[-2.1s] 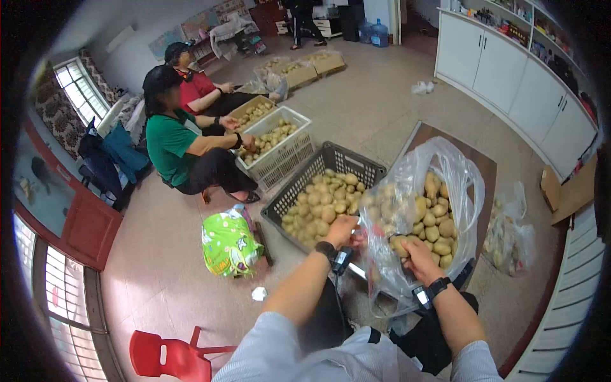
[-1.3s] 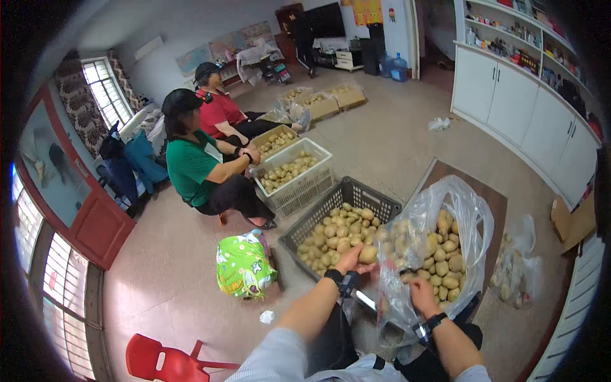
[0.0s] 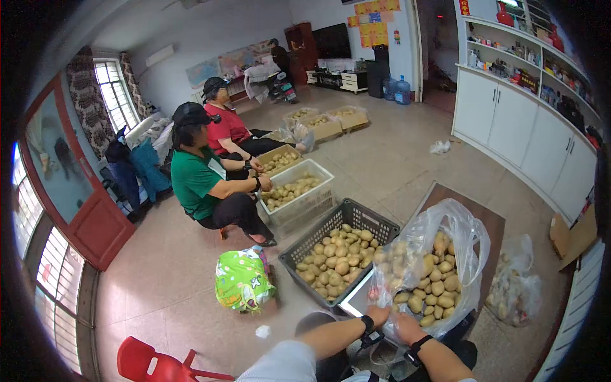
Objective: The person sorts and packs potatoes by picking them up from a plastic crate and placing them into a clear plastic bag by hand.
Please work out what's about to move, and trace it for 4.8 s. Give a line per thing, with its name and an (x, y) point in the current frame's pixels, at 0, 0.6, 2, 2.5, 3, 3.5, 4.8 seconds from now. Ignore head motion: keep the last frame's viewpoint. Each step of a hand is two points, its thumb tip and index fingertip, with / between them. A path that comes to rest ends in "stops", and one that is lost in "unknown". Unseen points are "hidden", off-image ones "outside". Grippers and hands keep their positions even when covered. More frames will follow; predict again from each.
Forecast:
yellow potato: hidden hidden (371, 277) (337, 270) hidden hidden hidden
yellow potato: hidden hidden hidden (415, 302) (415, 302) (414, 308) (362, 278)
left hand: (387, 304)/(378, 311) (378, 319)/(376, 318) (377, 275)/(378, 272) (335, 261)/(338, 263) (332, 273)/(322, 267) (337, 261)/(341, 264) (364, 266)/(367, 272)
right hand: (394, 325)/(392, 313) (402, 321)/(400, 314) (412, 302)/(414, 296) (410, 321)/(410, 317) (404, 321)/(409, 312) (407, 310)/(413, 305) (435, 305)/(435, 303)

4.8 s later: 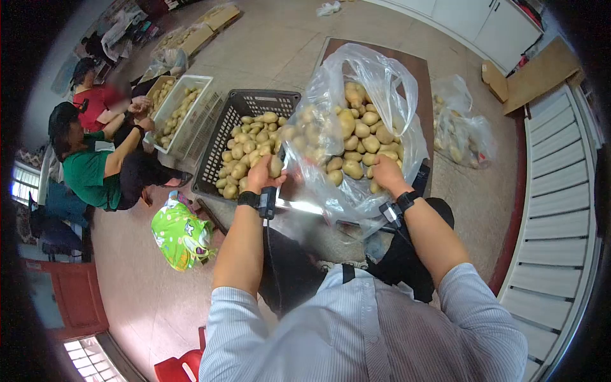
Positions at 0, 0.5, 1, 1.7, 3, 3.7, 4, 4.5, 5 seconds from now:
yellow potato: (275, 166) (256, 174) hidden hidden hidden hidden hidden hidden hidden
yellow potato: (352, 169) (352, 169) (351, 170) (334, 169) hidden hidden hidden hidden hidden
left hand: (270, 153)/(277, 157) (249, 167)/(253, 168) (256, 177)/(250, 177) (282, 171)/(278, 165) (266, 168)/(265, 168) (255, 180)/(252, 182) (248, 180)/(245, 180) (256, 179)/(243, 183) (255, 179)/(243, 181)
right hand: (376, 166)/(375, 162) (370, 186)/(371, 183) (361, 187)/(359, 181) (339, 169)/(338, 177) (379, 184)/(381, 184) (381, 186)/(383, 185) (374, 193)/(376, 181) (368, 196)/(370, 184) (374, 200)/(374, 198)

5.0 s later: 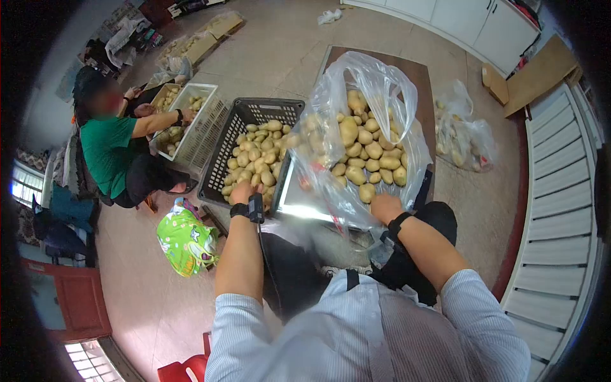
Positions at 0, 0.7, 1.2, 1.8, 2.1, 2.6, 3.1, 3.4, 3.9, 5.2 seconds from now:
yellow potato: (367, 193) (358, 183) (313, 181) hidden hidden hidden hidden hidden hidden hidden
yellow potato: hidden hidden hidden hidden hidden (358, 177) (319, 174) (303, 182) (269, 180) hidden
left hand: (261, 187)/(249, 188) (293, 174)/(292, 170) (309, 168)/(319, 170) (260, 179)/(262, 182) (260, 188)/(258, 192) (264, 183)/(261, 185) (296, 162)/(306, 172) (305, 168)/(314, 176) (265, 171)/(269, 171) (254, 187)/(253, 189)
right hand: (377, 206)/(378, 204) (355, 178)/(365, 178) (324, 174)/(323, 179) (367, 202)/(367, 195) (366, 197)/(366, 192) (353, 188)/(359, 168) (316, 180)/(319, 174) (313, 180)/(312, 173) (373, 168)/(378, 156) (369, 191)/(375, 177)

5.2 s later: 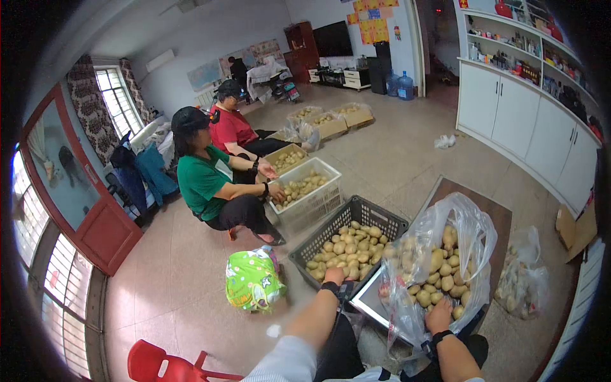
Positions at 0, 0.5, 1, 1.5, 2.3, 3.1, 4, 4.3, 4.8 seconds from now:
yellow potato: hidden hidden hidden hidden (403, 286) (369, 272) hidden hidden hidden
left hand: (342, 274)/(340, 275) (346, 278)/(340, 277) (354, 276)/(346, 273) (358, 279)/(353, 275) (400, 277)/(401, 283) (372, 279)/(369, 269) (352, 272)/(349, 276) (349, 275)/(348, 276) (343, 276)/(341, 275)
right hand: (430, 313)/(441, 303) (430, 315)/(432, 311) (429, 312)/(431, 309) (433, 312)/(438, 305) (406, 288)/(407, 280) (426, 315)/(439, 304) (424, 320)/(426, 311) stops

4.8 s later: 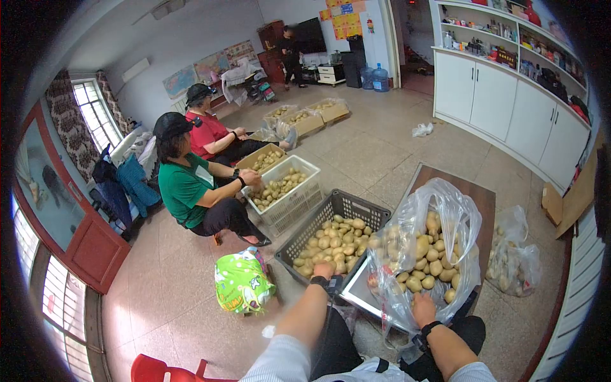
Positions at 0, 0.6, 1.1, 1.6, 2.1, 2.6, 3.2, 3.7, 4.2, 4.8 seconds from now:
yellow potato: hidden hidden (399, 274) (386, 274) hidden hidden hidden hidden hidden hidden
yellow potato: hidden hidden hidden hidden hidden hidden hidden hidden (407, 274) (379, 271)
left hand: (331, 270)/(328, 269) (335, 274)/(328, 272) (370, 257)/(373, 263) (385, 267)/(385, 276) (357, 262)/(356, 261) (336, 267)/(333, 268) (332, 269)/(327, 270) (334, 268)/(329, 269) (369, 259)/(371, 261) (379, 266)/(383, 267)
right hand: (417, 303)/(417, 298) (419, 286)/(421, 285) (398, 279)/(403, 270) (391, 280)/(390, 274) (420, 307)/(423, 301) (419, 306)/(421, 301) (416, 295)/(423, 292) (416, 293)/(423, 290) (409, 275)/(411, 272) (402, 278)/(403, 272)

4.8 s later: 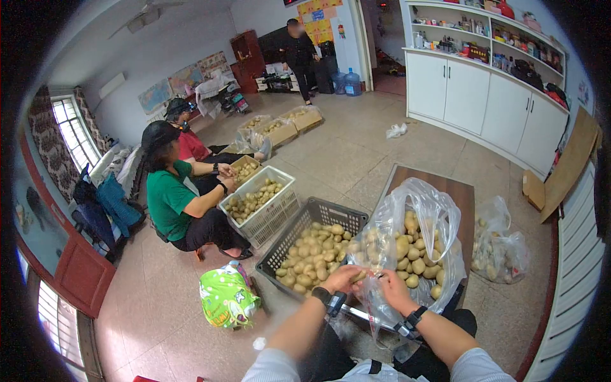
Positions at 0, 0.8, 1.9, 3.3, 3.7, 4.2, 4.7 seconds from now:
yellow potato: (360, 275) (324, 278) hidden hidden hidden hidden hidden
yellow potato: hidden hidden hidden (409, 283) (390, 277) (365, 278) (338, 270)
left hand: (360, 270)/(364, 271) (327, 276)/(316, 278) (318, 275)/(314, 277) (330, 276)/(321, 273) (355, 272)/(356, 267) (366, 271)/(369, 275) (342, 275)/(340, 268)
right hand: (384, 280)/(384, 274) (422, 284)/(433, 274) (417, 297)/(425, 286) (407, 290)/(413, 280) (390, 278)/(393, 271) (382, 282)/(383, 275) (409, 301)/(417, 289)

